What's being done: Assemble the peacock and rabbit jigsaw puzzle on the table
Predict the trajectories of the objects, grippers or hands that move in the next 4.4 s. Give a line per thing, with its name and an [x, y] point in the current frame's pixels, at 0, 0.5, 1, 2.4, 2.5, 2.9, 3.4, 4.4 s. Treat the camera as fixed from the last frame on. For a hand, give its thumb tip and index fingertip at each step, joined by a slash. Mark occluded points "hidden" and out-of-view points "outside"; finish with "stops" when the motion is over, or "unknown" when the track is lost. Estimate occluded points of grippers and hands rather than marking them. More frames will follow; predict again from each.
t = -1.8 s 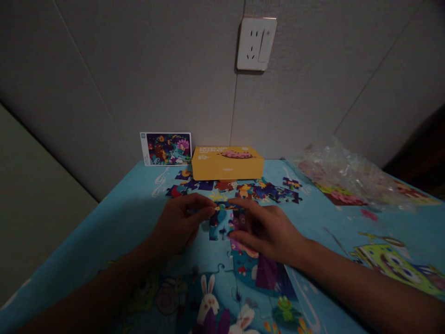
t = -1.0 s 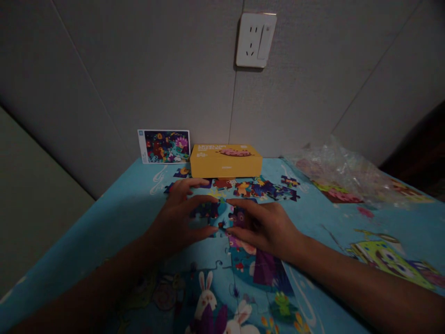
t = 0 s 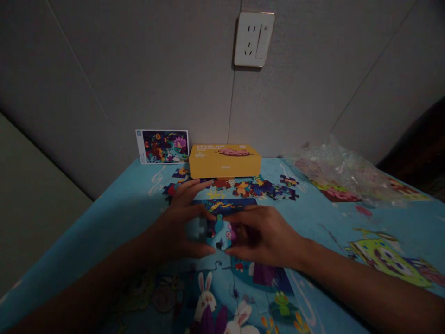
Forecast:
teal and light blue puzzle piece: [221, 232] [219, 251] [218, 258] stops
left hand: [211, 247]/[211, 222] [208, 273]/[209, 242] [204, 282]/[211, 243] [172, 176]/[162, 196] [168, 169]/[156, 192] [167, 170]/[161, 193] [144, 164]/[148, 192] [152, 165]/[156, 194]
right hand: [228, 254]/[223, 223] [230, 273]/[246, 263] [228, 255]/[246, 266] [254, 194]/[249, 198] [262, 185]/[257, 183] [260, 185]/[258, 189] stops

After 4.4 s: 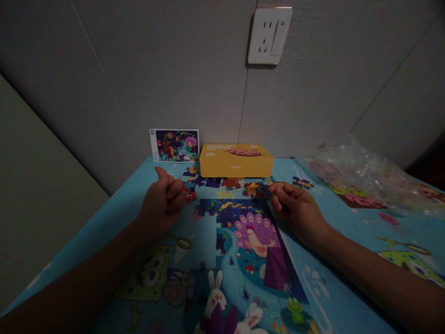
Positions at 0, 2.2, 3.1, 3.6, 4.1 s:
orange and brown puzzle piece: [252, 189] [252, 189] [265, 193] [260, 192] [232, 219]
left hand: [165, 165]/[168, 192] [188, 188]/[198, 178] [209, 199]/[224, 197] [188, 176]/[210, 177] [205, 198]/[233, 209]
right hand: [271, 188]/[270, 193] [260, 200]/[251, 191] [258, 209]/[257, 191] [264, 198]/[263, 188] [245, 226]/[244, 203]

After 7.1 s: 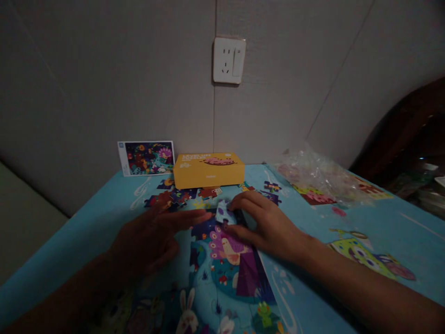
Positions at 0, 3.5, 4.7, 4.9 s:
dark blue and purple puzzle piece: hidden [250, 196] [209, 225] [204, 231]
pale blue patterned puzzle piece: [225, 213] hidden [181, 199] [181, 199]
left hand: [173, 204]/[204, 214] [168, 201]/[187, 198] [176, 255]/[213, 235] [190, 234]/[206, 216]
right hand: [233, 222]/[233, 210] [256, 198]/[251, 197] [224, 237]/[220, 233] [222, 243]/[218, 242]

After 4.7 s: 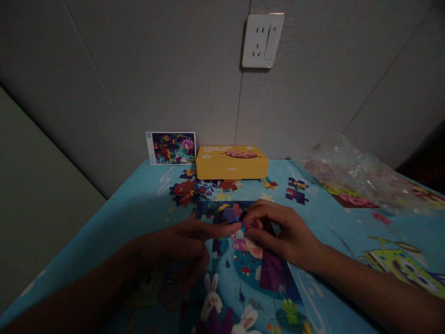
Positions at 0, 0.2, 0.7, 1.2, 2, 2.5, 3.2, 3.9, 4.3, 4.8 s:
dark blue and purple puzzle piece: [233, 216] [226, 222] [224, 245] [208, 246] stops
left hand: [205, 241]/[236, 226] [216, 223]/[228, 207] [222, 238]/[226, 234] [207, 236]/[203, 236] [205, 246]/[201, 242] [207, 250]/[196, 242] [207, 252]/[195, 241] [209, 253]/[196, 241] [210, 251]/[196, 240] [214, 254]/[197, 250]
right hand: [248, 230]/[244, 225] [246, 235]/[243, 234] [241, 250]/[231, 248] [246, 242]/[237, 240] stops

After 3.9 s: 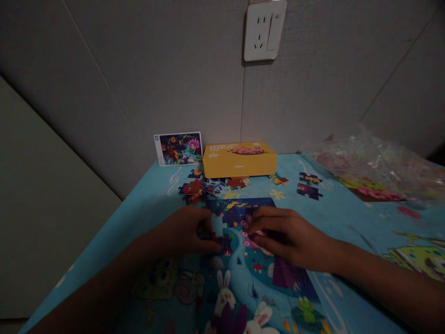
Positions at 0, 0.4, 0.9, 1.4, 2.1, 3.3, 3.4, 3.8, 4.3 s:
purple puzzle piece with red flower: [309, 191] [309, 191] [309, 191] [309, 191] [309, 191] [291, 189] [290, 188] [267, 201] [248, 241]
left hand: [220, 251]/[207, 239] [221, 249]/[207, 239] [225, 251]/[208, 248] [228, 254]/[212, 249] [209, 252]/[210, 241] [214, 270]/[225, 243] [215, 270]/[226, 242] [229, 269]/[236, 242] [237, 252]/[251, 225]
right hand: [256, 238]/[248, 240] [255, 237]/[248, 241] [254, 238]/[247, 240] [255, 238]/[247, 240] [263, 237]/[254, 236] [293, 193]/[298, 189] [291, 195]/[298, 185] [264, 209]/[269, 211] [255, 239]/[244, 207]

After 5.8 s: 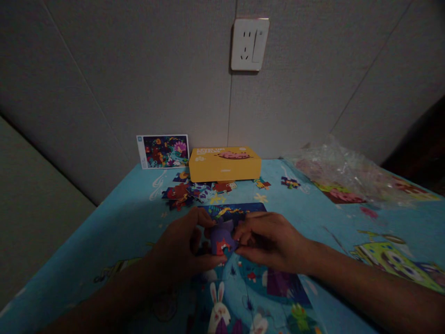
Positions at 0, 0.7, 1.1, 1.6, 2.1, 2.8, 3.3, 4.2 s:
purple puzzle piece with red flower: [222, 238] [224, 238] [223, 234] [224, 238] [226, 240] [228, 220] [217, 224] [203, 231]
left hand: [220, 258]/[208, 232] [220, 255]/[213, 228] [221, 252]/[212, 226] [223, 255]/[215, 227] [223, 260]/[218, 229] [211, 222]/[209, 200] [209, 221]/[213, 208] [204, 235]/[200, 219]
right hand: [237, 254]/[236, 246] [239, 256]/[238, 248] [241, 251]/[233, 236] [240, 255]/[238, 244] [242, 258]/[240, 248] [240, 236]/[240, 227] [236, 251]/[226, 230] [238, 250]/[227, 233]

